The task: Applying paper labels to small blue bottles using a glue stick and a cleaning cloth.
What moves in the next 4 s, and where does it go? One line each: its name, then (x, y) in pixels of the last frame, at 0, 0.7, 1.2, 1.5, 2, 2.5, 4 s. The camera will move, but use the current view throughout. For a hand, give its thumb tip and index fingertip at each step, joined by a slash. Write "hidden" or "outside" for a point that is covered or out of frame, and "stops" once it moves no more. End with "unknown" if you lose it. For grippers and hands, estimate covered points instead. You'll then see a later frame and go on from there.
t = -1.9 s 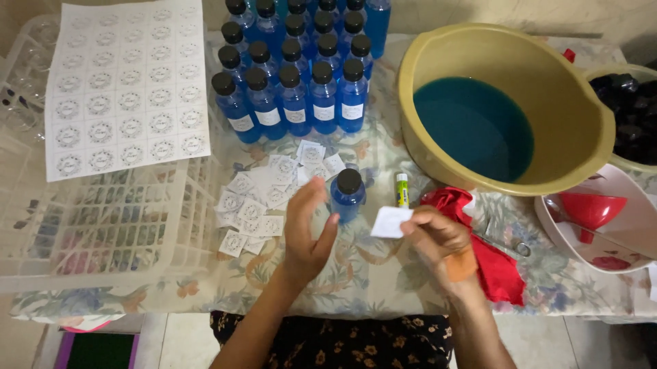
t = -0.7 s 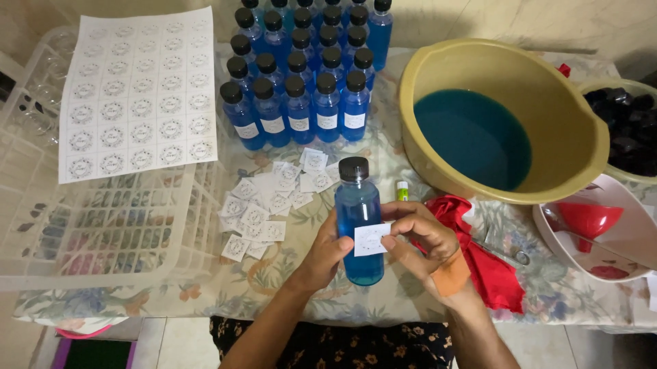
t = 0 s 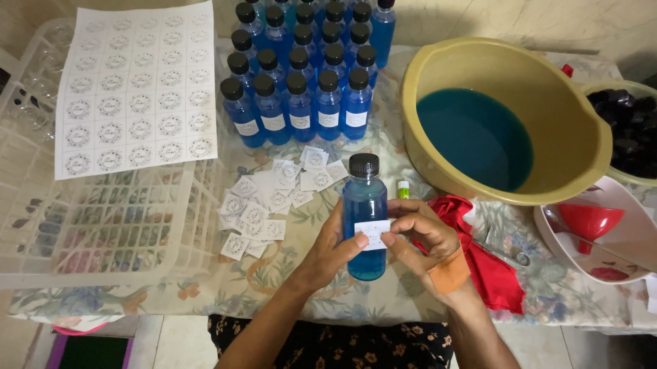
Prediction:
right hand: (384, 238)/(386, 235) (382, 234)/(388, 234) (381, 240)/(386, 215) (389, 250)/(384, 214) (392, 231)/(390, 214) (385, 227)/(381, 207) (386, 225)/(379, 207)

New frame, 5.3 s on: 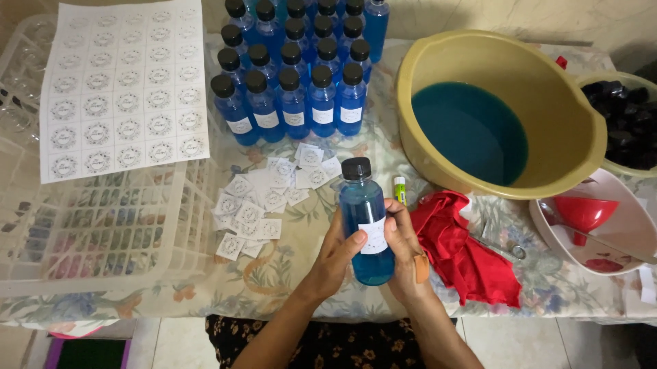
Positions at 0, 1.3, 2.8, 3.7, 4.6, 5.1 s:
blue bottle with black cap: (365, 222) (359, 218) (368, 217) (362, 217) (361, 218) (386, 230)
left hand: (363, 234)/(366, 196) (356, 231)/(357, 191) (366, 228)/(362, 186) (364, 223)/(369, 192) (361, 222)/(364, 192) (394, 254)/(377, 205)
right hand: (389, 223)/(379, 208) (383, 235)/(370, 200) (378, 225)/(379, 200) (381, 234)/(388, 208) (382, 231)/(379, 210) (425, 221)/(393, 186)

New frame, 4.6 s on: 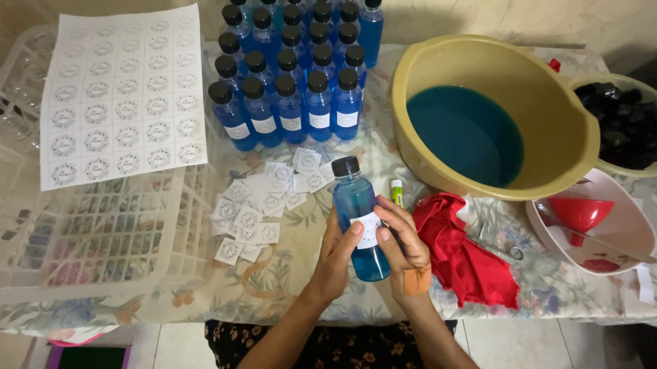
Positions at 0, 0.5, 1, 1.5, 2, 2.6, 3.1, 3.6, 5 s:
blue bottle with black cap: (359, 219) (384, 231) (373, 228) (365, 226) (370, 234) (361, 226) (358, 224) (352, 220) (339, 217)
small white paper label: (366, 230) (374, 237) (382, 244) (373, 242) (376, 253) (366, 244) (363, 238) (353, 232) (336, 238)
yellow-green glue stick: (396, 194) (396, 194) (396, 194) (396, 194) (396, 194) (396, 194) (396, 194) (400, 199) (361, 280)
left hand: (359, 223)/(362, 193) (392, 254)/(375, 205) (374, 240)/(369, 199) (364, 237)/(365, 198) (367, 244)/(377, 208) (362, 247)/(362, 201) (362, 243)/(361, 200) (351, 238)/(359, 204) (341, 238)/(357, 214)
right hand: (379, 231)/(377, 211) (421, 221)/(390, 187) (446, 203)/(401, 172) (411, 222)/(383, 182) (379, 228)/(380, 159) (367, 246)/(393, 180) (394, 193)/(396, 173) (398, 190)/(410, 168) (387, 263)/(373, 233)

